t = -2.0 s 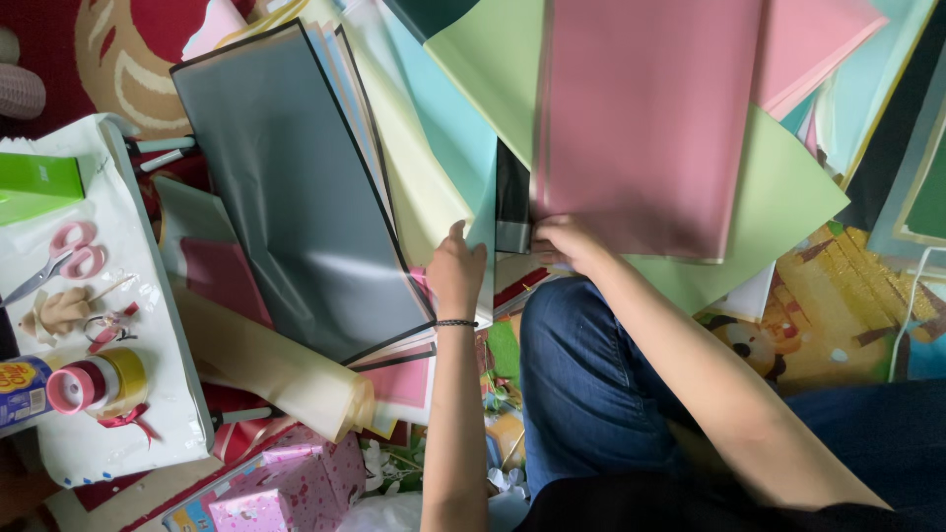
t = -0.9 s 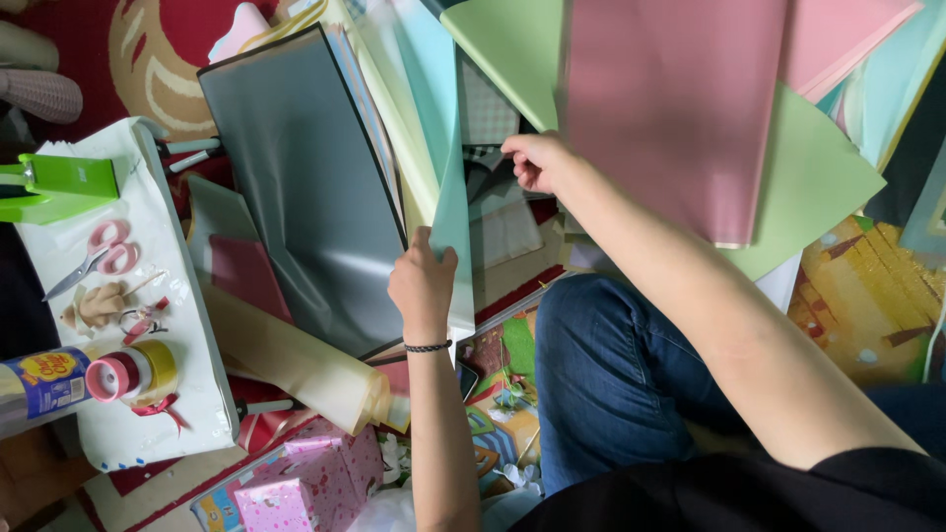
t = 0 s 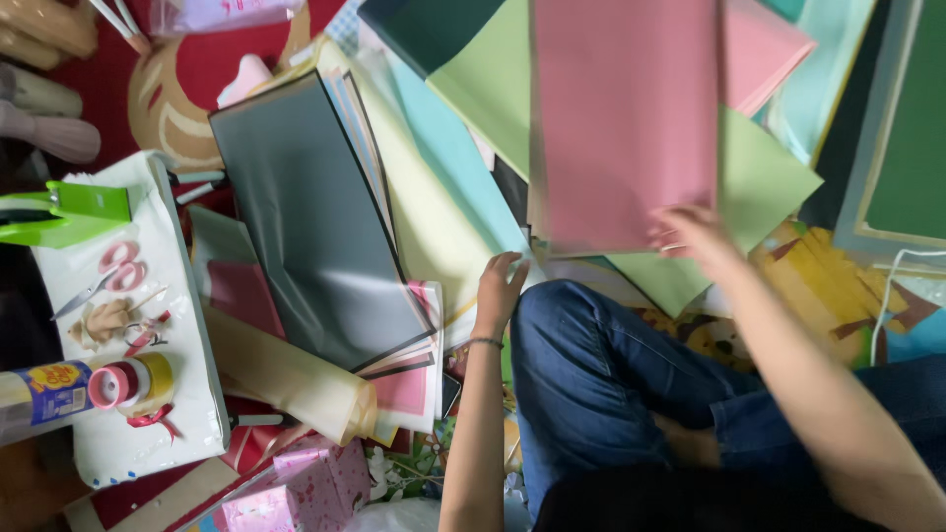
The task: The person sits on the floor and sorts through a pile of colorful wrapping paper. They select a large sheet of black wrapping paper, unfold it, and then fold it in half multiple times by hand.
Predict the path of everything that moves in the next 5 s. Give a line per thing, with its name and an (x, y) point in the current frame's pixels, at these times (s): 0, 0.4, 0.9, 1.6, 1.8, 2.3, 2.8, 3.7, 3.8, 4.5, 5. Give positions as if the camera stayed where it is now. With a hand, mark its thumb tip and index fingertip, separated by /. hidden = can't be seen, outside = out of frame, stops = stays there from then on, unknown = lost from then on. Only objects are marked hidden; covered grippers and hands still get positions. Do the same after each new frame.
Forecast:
black wrapping sheet with teal border: (865, 163) (865, 163) (865, 163) outside outside outside outside outside outside outside outside
green wrapping sheet with gold edge: (913, 126) (913, 126) outside outside outside outside outside outside outside outside outside
brown wrapping sheet with black border: (840, 133) (840, 133) (840, 133) (906, 153) (935, 132) outside outside stops
left hand: (533, 263)/(525, 254) (492, 339)/(489, 324) (670, 254)/(665, 227) (865, 217)/(830, 212) (905, 187)/(841, 191) (884, 221)/(858, 210) (865, 232)/(848, 204) (902, 213)/(876, 194) (930, 201)/(888, 181) outside outside
right hand: (655, 215)/(655, 215) outside outside (872, 215)/(920, 188) (888, 216)/(919, 191) (879, 214)/outside (943, 191)/(945, 182) outside outside outside outside

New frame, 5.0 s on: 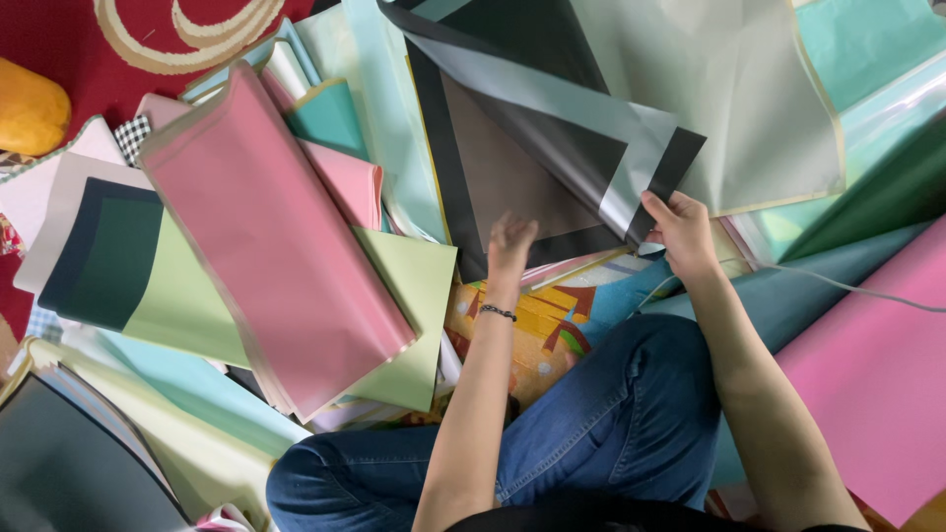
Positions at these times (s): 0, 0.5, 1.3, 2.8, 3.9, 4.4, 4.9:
black wrapping sheet with teal border: (547, 89) (660, 76) (728, 99) (728, 76) (712, 77) (698, 94) (690, 102)
brown wrapping sheet with black border: (510, 177) (510, 177) (523, 113) (891, 161) (858, 183) (863, 195) hidden
left hand: (543, 219)/(512, 212) (672, 210)/(687, 155) (507, 231)/(497, 237) (643, 267)/(652, 222) (587, 235)/(614, 207) (588, 231)/(606, 210) (576, 229)/(590, 202)
right hand: (642, 194)/(642, 202) (696, 165)/(700, 180) (558, 260)/(561, 193) (774, 148)/(792, 153) (741, 191)/(788, 163) (753, 184)/(803, 240) (770, 168)/(797, 209)

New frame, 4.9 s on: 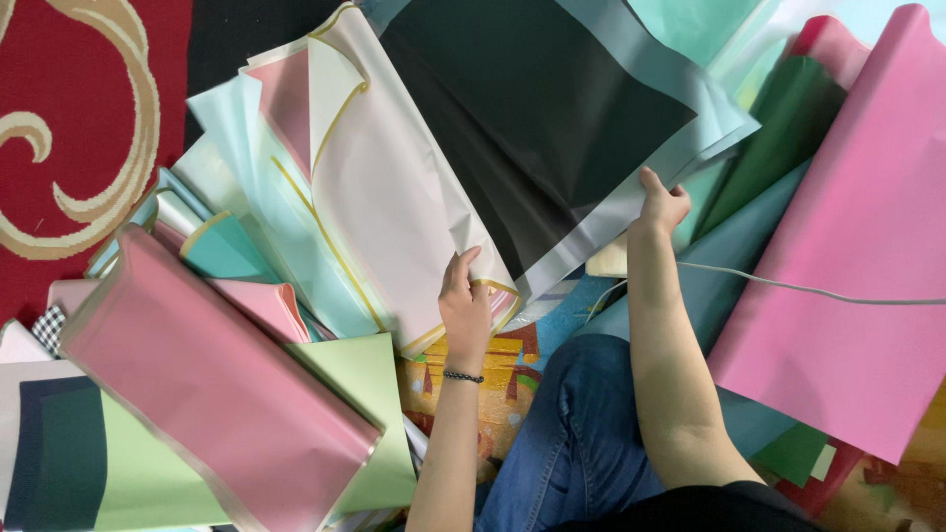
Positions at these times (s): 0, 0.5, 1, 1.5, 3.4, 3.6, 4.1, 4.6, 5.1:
black wrapping sheet with teal border: (540, 126) (540, 118) (532, 100) (511, 105) hidden hidden (262, 430) (299, 376) outside
left hand: (476, 282)/(478, 253) (474, 282)/(473, 252) (478, 284)/(481, 252) (481, 287)/(483, 252) outside/(383, 404) outside/(251, 526) outside outside outside
right hand: (636, 159)/(680, 183) (626, 178)/(678, 192) (624, 167)/(643, 151) (576, 174)/(600, 145) unknown

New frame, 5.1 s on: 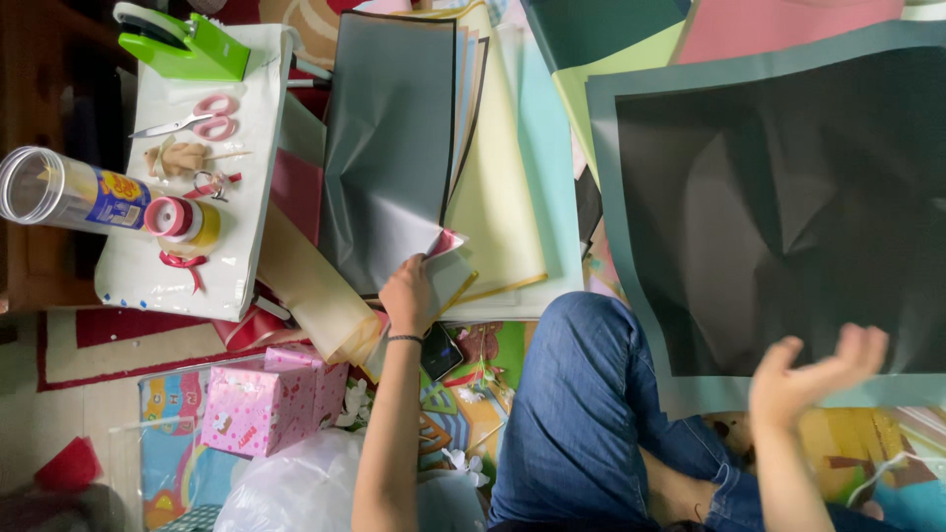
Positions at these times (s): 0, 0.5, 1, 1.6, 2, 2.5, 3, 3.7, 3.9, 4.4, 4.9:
black wrapping sheet with teal border: (587, 204) (587, 204) (587, 204) (587, 204) (587, 204) (587, 204) (559, 210) (566, 202) (563, 206) (562, 224) (604, 212)
light blue wrapping sheet: (550, 163) (550, 163) (550, 163) (550, 163) (552, 161) (545, 137) (518, 161) (526, 136) (529, 133) (544, 136) (550, 115)
pale yellow wrapping sheet: (500, 185) (500, 185) (500, 185) (500, 161) (499, 153) (501, 151) (474, 147) (483, 127) (485, 124) (502, 126) (523, 130)
grey wrapping sheet with thin black edge: (392, 155) (382, 134) (399, 142) (405, 122) stops
left hand: (427, 268)/(426, 266) (427, 210)/(423, 203) (415, 283)/(407, 249) (508, 296)/(469, 246) (493, 290)/(472, 244) (492, 297)/(481, 258) (443, 271)/(444, 248) (453, 268)/(452, 250) (456, 259)/(456, 244) (489, 268)/(485, 234) (581, 190)/(568, 161)
right hand: (808, 347)/(848, 334) (453, 289)/(481, 259) (425, 233)/(436, 242) (491, 228)/(494, 230) (565, 271)/(605, 255) (525, 227)/(532, 233) (576, 226)/(599, 238) (567, 213)/(589, 220) (563, 223)/(585, 226) (556, 238)/(577, 238) (561, 236)/(572, 237)

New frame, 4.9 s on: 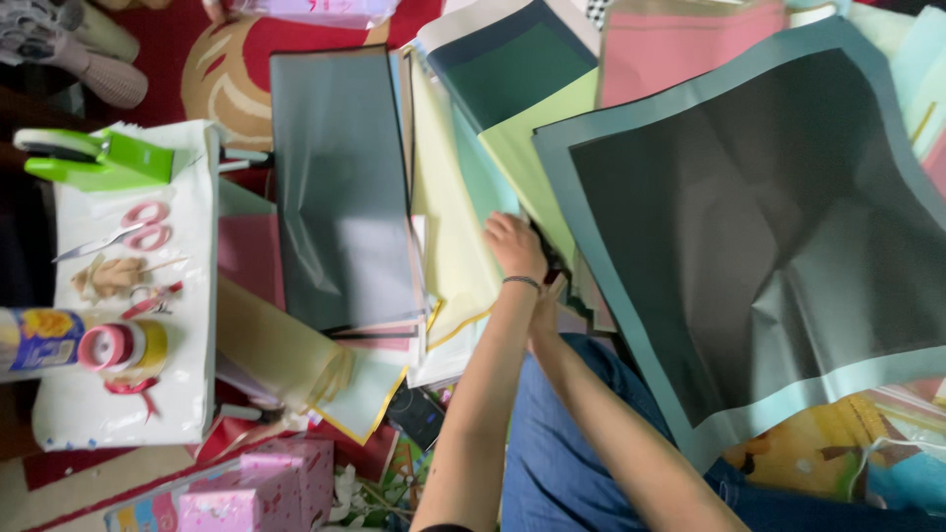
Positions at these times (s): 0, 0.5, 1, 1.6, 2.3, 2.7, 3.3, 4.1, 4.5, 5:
black wrapping sheet with teal border: (550, 259) (554, 252) (544, 258) (560, 343) outside outside (615, 263) (744, 306) (799, 304) (777, 299)
light blue wrapping sheet: (480, 170) (482, 179) (472, 162) (473, 173) (484, 219) stops
pale yellow wrapping sheet: (446, 222) (446, 222) (446, 222) (446, 199) (442, 220) stops
left hand: (525, 237)/(506, 210) (502, 239)/(508, 229) (482, 234)/(493, 240) (483, 292)/(467, 276) (518, 494)/(539, 485) (553, 360)/(533, 335) (535, 282)/(505, 266) (662, 333)/(620, 303) (687, 336)/(638, 309) (662, 313)/(640, 309)
right hand: (514, 286)/(525, 283) (511, 300)/(516, 309) (505, 308)/(520, 317) (588, 417)/(577, 398) outside outside (682, 373)/(697, 354) (844, 419)/(852, 400) (699, 430)/(732, 387) (725, 402)/(722, 395)

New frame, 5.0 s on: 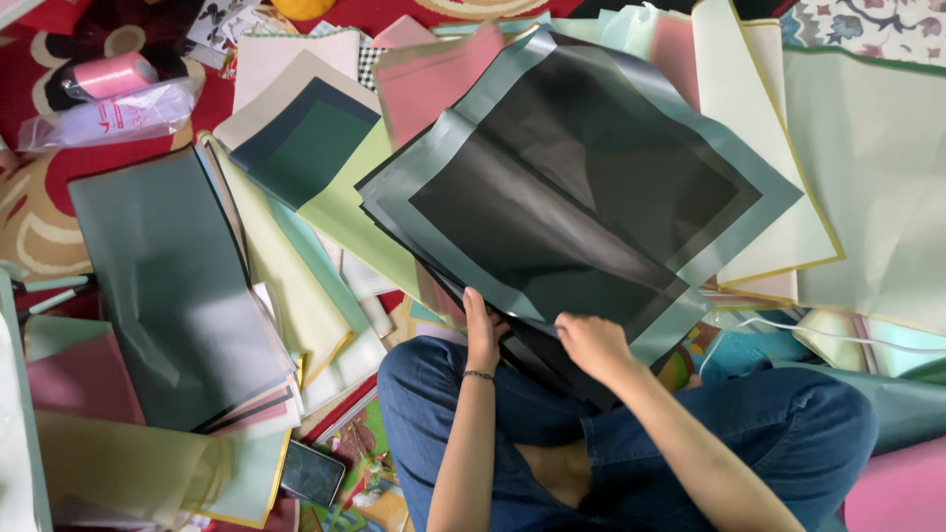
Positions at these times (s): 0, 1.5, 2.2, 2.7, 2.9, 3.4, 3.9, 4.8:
black wrapping sheet with teal border: (628, 155) (628, 155) (628, 155) (628, 155) (629, 153) (609, 150) (561, 178) (502, 211)
black wrapping sheet with teal border: (525, 244) (537, 252) (521, 239) (515, 248) (518, 242) (497, 236) (463, 237) (436, 250)
left hand: (469, 289)/(469, 294) (502, 297)/(475, 302) (501, 290)/(454, 293) (496, 287)/(450, 298) (490, 283)/(450, 287) (459, 272)/(434, 249) (452, 263)/(432, 240) (456, 265)/(437, 265)
right hand: (559, 345)/(559, 341) (558, 365)/(568, 343) (545, 338)/(541, 335) (646, 253)/(642, 254) (713, 231)/(739, 236) (712, 205)/(723, 221) (548, 267)/(561, 273) (598, 305)/(613, 301)

